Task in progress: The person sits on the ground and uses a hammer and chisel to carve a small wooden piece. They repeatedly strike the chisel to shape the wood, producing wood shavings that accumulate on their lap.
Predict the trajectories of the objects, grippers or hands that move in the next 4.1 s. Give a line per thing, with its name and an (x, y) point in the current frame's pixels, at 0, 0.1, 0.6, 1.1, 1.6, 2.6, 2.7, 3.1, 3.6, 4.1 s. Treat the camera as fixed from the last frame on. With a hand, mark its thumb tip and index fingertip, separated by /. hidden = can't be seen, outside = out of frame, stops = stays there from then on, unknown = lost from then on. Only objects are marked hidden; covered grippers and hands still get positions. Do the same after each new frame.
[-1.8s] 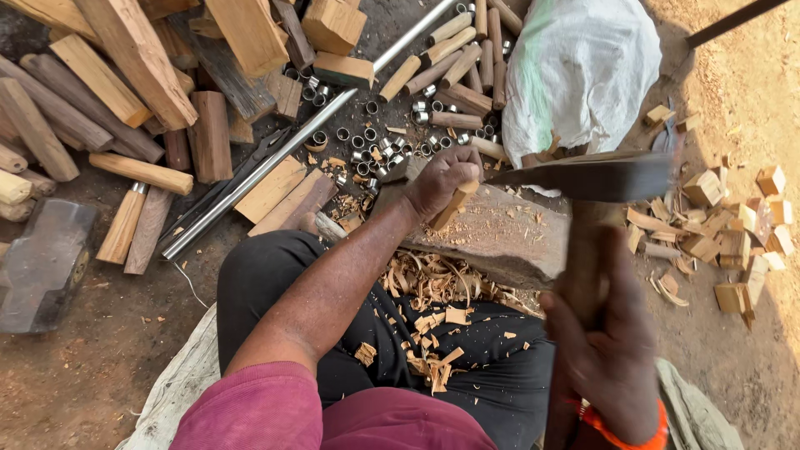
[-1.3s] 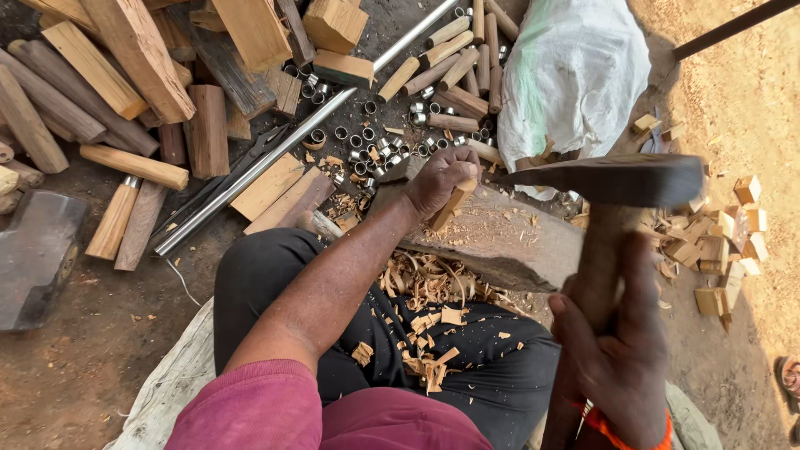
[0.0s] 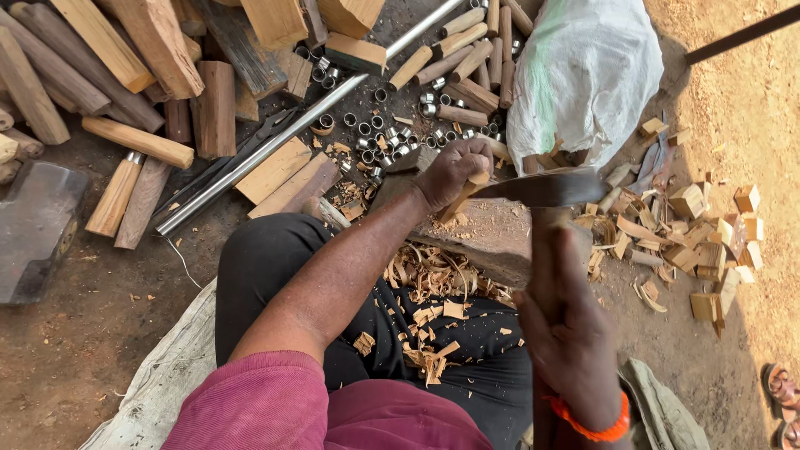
steel adze with wooden handle: (551, 231) (591, 253) (571, 247) (538, 243) (524, 257) (522, 254) (513, 244) (520, 230) (516, 233) (517, 237)
left hand: (483, 163)/(482, 174) (483, 164)/(485, 173) (480, 160)/(482, 170) (477, 154)/(479, 166) (491, 152)/(496, 155) (493, 151)/(492, 163) (500, 165)/(492, 168) (500, 171)/(494, 174) (502, 172)/(495, 174) (497, 163)/(489, 170)
right hand: (525, 306)/(569, 244) (545, 313)/(620, 252) (531, 311)/(590, 252) (508, 300)/(554, 244) (499, 302)/(542, 252) (496, 305)/(537, 249) (499, 309)/(528, 250) (501, 296)/(540, 231) (498, 295)/(535, 232) (497, 296)/(531, 235)

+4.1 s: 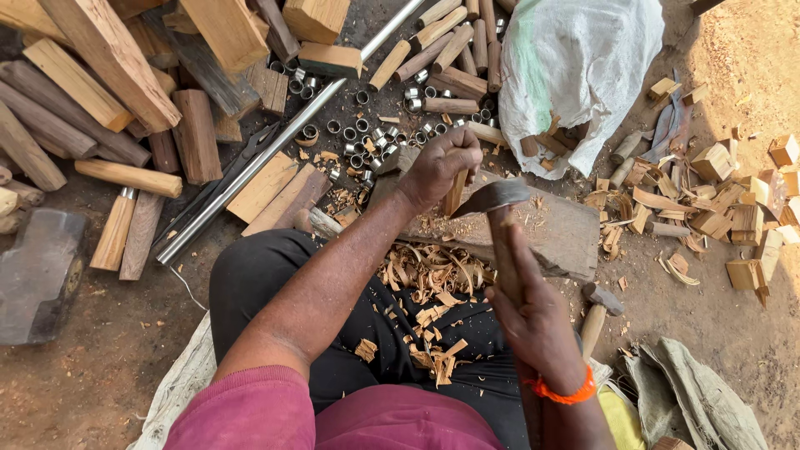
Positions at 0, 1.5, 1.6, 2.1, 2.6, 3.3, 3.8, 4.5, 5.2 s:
steel adze with wooden handle: (502, 226) (558, 229) (568, 247) (564, 248) (518, 252) (566, 246) (555, 228) (587, 239) (497, 224)
left hand: (478, 151)/(472, 159) (473, 149)/(471, 154) (475, 151)/(472, 157) (470, 148)/(467, 164) (477, 139)/(487, 143) (472, 169)/(480, 169) (479, 176)/(482, 178) (477, 174)/(482, 174) (475, 164)/(480, 168)
right hand: (488, 289)/(517, 224) (523, 304)/(572, 238) (530, 312)/(593, 248) (519, 298)/(583, 222) (498, 296)/(537, 244) (523, 308)/(585, 239) (525, 298)/(574, 231) (543, 312)/(616, 243) (486, 292)/(515, 223)

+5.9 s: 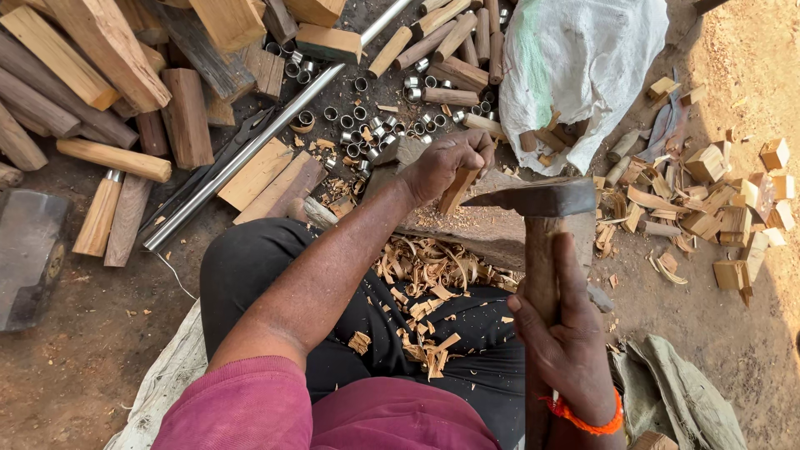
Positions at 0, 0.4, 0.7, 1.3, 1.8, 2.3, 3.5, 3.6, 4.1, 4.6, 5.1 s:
steel adze with wooden handle: (542, 238) (507, 224) (561, 232) (517, 225) (565, 231) (560, 236) (517, 231) (536, 233) (515, 229) (526, 220) (503, 229)
right hand: (515, 302)/(562, 235) (490, 294)/(520, 229) (521, 297)/(573, 223) (502, 296)/(539, 226) (525, 299)/(586, 232) (520, 301)/(582, 233) (492, 294)/(531, 226) (510, 293)/(558, 226) (495, 292)/(530, 228) (506, 289)/(546, 220) (486, 296)/(519, 228)

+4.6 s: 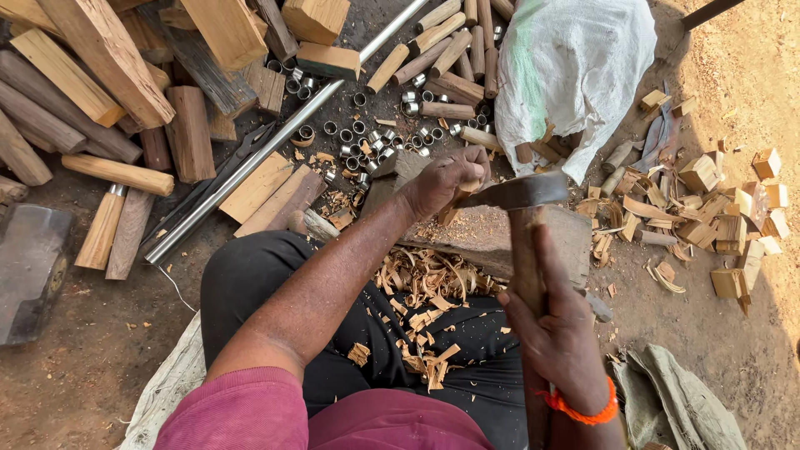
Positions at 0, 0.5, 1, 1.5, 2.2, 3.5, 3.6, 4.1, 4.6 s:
steel adze with wooden handle: (525, 229) (503, 238) (520, 236) (535, 236) (490, 237) (493, 231) (501, 231) (490, 238) (506, 235)
left hand: (479, 169)/(480, 177) (479, 167)/(480, 172) (475, 166)/(479, 175) (467, 159)/(472, 166) (472, 153)/(468, 175) (469, 140)/(463, 173) stops
right hand: (507, 297)/(545, 229) (487, 304)/(519, 237) (500, 303)/(537, 238) (511, 301)/(553, 238) (479, 305)/(506, 238) (481, 297)/(511, 229) (485, 304)/(520, 234) (481, 298)/(512, 230) (485, 303)/(520, 234)

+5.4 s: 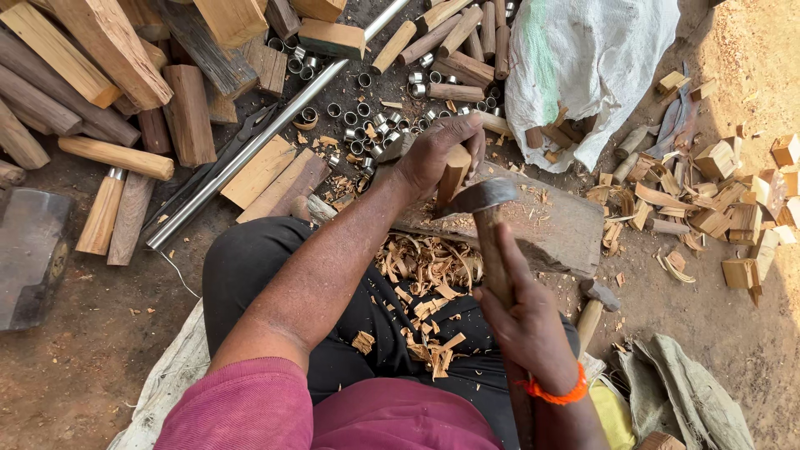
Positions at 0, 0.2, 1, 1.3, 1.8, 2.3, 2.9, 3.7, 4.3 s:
steel adze with wooden handle: (489, 226) (540, 228) (510, 234) (502, 227) (547, 227) (531, 225) (484, 220) (531, 211) (560, 209)
left hand: (477, 116)/(472, 151) (476, 114)/(470, 151) (442, 89)/(464, 140) (455, 104)/(467, 147) (476, 139)/(469, 159) (474, 132)/(465, 158) (477, 124)/(466, 146) (483, 140)/(473, 162) (484, 136)/(471, 161)
right hand: (478, 292)/(507, 222) (517, 293)/(564, 228) (489, 293)/(527, 233) (489, 294)/(518, 228) (522, 296)/(572, 227) (509, 295)/(552, 225) (476, 286)/(502, 218) (520, 288)/(587, 215) (525, 290)/(581, 213)

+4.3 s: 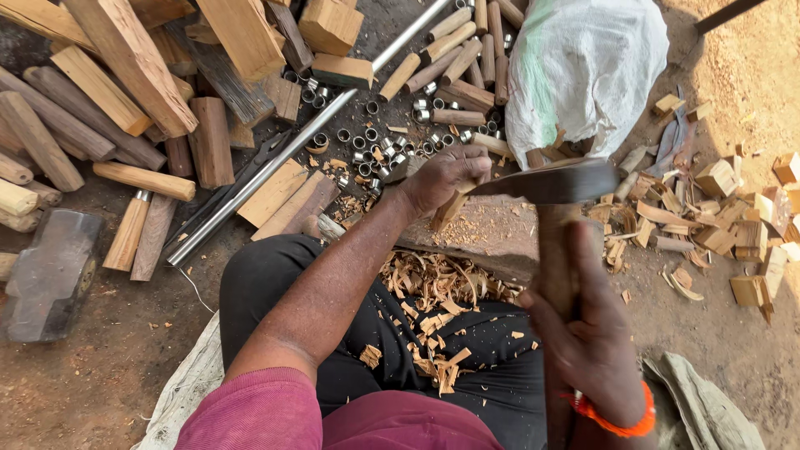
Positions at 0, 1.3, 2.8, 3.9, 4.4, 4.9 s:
steel adze with wooden handle: (558, 226) (486, 243) (493, 245) (538, 235) (522, 235) (561, 245)
left hand: (485, 160)/(474, 183) (484, 154)/(477, 174) (449, 126)/(457, 166) (468, 141)/(465, 177) stops
right hand: (528, 303)/(578, 230) (478, 305)/(501, 236) (484, 305)/(512, 239) (517, 311)/(557, 239) (503, 315)/(542, 246) (525, 319)/(582, 250)

